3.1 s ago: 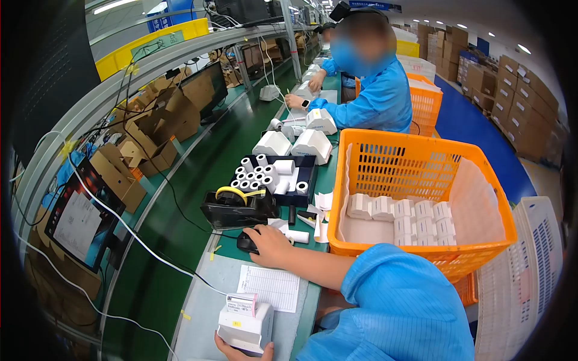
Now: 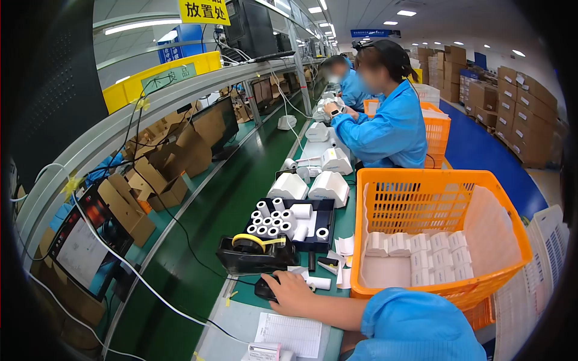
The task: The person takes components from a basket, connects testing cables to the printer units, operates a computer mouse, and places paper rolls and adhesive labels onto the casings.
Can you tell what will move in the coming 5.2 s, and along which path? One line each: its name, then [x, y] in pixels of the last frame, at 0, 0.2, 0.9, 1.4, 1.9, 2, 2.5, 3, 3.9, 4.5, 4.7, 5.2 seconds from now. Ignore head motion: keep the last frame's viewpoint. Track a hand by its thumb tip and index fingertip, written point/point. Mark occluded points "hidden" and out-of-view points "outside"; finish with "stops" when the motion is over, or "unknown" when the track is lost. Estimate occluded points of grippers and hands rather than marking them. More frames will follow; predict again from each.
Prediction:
printed test receipt: [264, 352] [264, 352] [264, 352] [264, 352] [264, 352] [264, 352] [264, 352] [264, 352] [260, 343] [260, 343] [255, 342] [254, 331]

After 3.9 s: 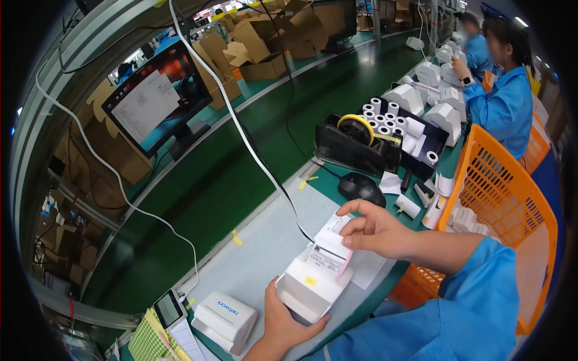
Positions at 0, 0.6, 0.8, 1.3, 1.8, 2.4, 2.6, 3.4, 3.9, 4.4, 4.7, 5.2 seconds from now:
printed test receipt: [331, 246] [332, 247] [333, 242] [336, 228] [300, 255] hidden hidden hidden hidden hidden hidden hidden
left hand: [325, 316]/[280, 279] [325, 315]/[280, 279] [323, 313]/[282, 278] [325, 313]/[282, 278] [326, 315]/[279, 279] [325, 316]/[281, 279] [325, 316]/[280, 279] [321, 316]/[272, 277] [322, 315]/[274, 279] [318, 317]/[264, 278] [321, 317]/[268, 278] [322, 316]/[272, 279]
right hand: [344, 244]/[334, 219] [338, 249]/[334, 223] [337, 259]/[332, 233] [351, 249]/[334, 249] [315, 279]/[306, 276] [311, 282]/[309, 275] [315, 281]/[310, 275] [440, 174]/[441, 175] [450, 185]/[449, 183] [444, 188]/[446, 181] [442, 194]/[449, 178] [447, 185]/[447, 171]

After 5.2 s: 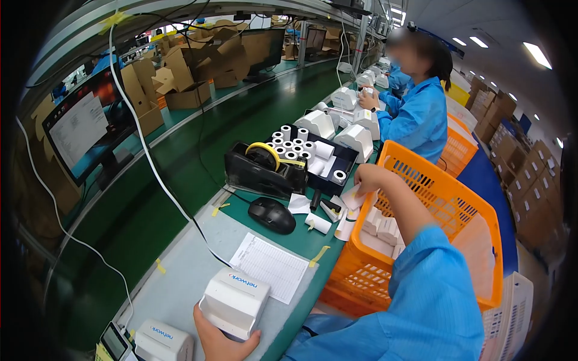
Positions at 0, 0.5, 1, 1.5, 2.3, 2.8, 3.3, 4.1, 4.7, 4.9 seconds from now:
white printer dock: [234, 302] [234, 303] [235, 302] [235, 302] [234, 304] [213, 321] [244, 343] [239, 332] [243, 331] [243, 319]
white test cable: [149, 162] [149, 162] [149, 162] [149, 162] [149, 162] [132, 198] [177, 163] [152, 183] stops
black test cable: hidden hidden hidden hidden hidden [155, 194] [195, 177] [173, 171] stops
paper scraps with yellow tape: [350, 203] [329, 204] [326, 206] [327, 201] [313, 200] stops
left hand: [254, 333]/[197, 302] [253, 332]/[200, 302] [254, 336]/[197, 302] [256, 334]/[202, 302] [255, 331]/[205, 303] [226, 360]/[199, 312] outside/[207, 336] [259, 345]/[204, 291] [260, 349]/[207, 297] [253, 348]/[206, 299]
right hand: [359, 199]/[358, 186] [333, 197]/[337, 184] [350, 220]/[351, 209] [344, 181]/[344, 182] [338, 210]/[348, 200] [237, 306]/[243, 312] [251, 207]/[250, 220] [267, 340]/[223, 307] [268, 338]/[225, 306] [278, 319]/[240, 285]

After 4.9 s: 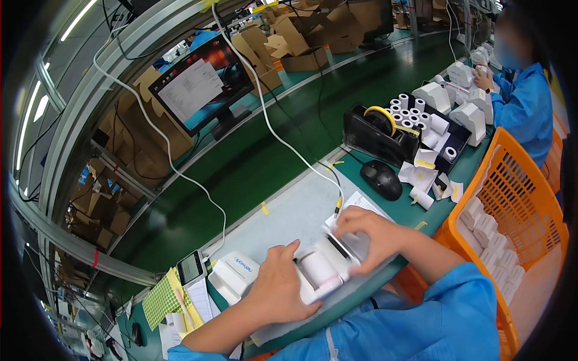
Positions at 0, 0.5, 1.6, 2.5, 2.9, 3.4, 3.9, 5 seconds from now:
white printer dock: [323, 267] [337, 261] [316, 275] [300, 280] [300, 281] [301, 278] [306, 276] [261, 154]
printed test receipt: hidden [375, 221] [345, 222] [321, 254] [328, 256] [328, 258] [321, 262] [265, 138]
small paper roll: [316, 269] hidden [307, 259] [282, 260] [284, 261] [283, 261] [281, 262] [223, 178]
left hand: [319, 299]/[297, 242] [335, 303]/[326, 275] [322, 261]/[303, 254] [291, 283]/[299, 251] [288, 283]/[302, 252] [287, 283]/[305, 253] [293, 288]/[301, 247] [238, 184]/[227, 157]
right hand: [354, 278]/[334, 236] [373, 223]/[368, 205] [345, 241]/[332, 200] [319, 264]/[303, 227] [321, 265]/[311, 228] [328, 272]/[326, 231] [338, 295]/[336, 268] [363, 257]/[363, 254]

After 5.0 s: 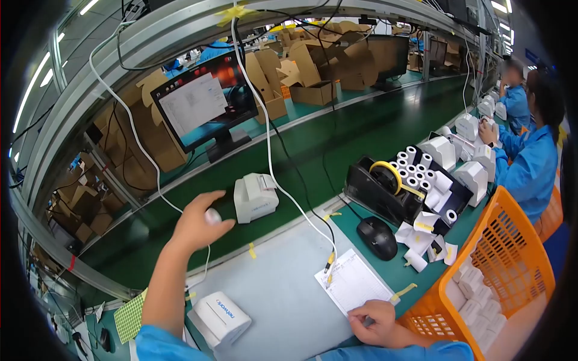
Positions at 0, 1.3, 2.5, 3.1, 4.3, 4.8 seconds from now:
white printer dock: [219, 320] [228, 327] [235, 327] [229, 326] hidden [276, 329]
white test cable: [271, 167] [232, 210] [207, 179] [265, 164] stops
black test cable: [296, 171] [296, 171] hidden [309, 237] hidden [275, 193]
small paper roll: [213, 217] hidden hidden hidden hidden [251, 341]
left hand: [228, 227]/[220, 194] [199, 328]/[230, 313] [216, 333]/[241, 315] [201, 325]/[232, 315] unknown
right hand: [350, 318]/[350, 315] [235, 341]/[235, 335] [261, 326]/[248, 321] [309, 286]/[306, 280] unknown

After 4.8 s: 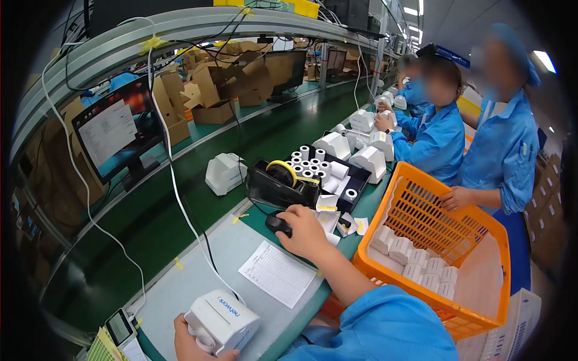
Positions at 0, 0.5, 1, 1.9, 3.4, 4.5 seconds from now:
white printer dock: [221, 323] [222, 295] stops
small paper roll: [205, 343] [208, 329] [210, 316] [211, 317] [211, 317] hidden
left hand: [235, 352]/[186, 315] [232, 323]/[190, 287] [235, 323]/[196, 289] stops

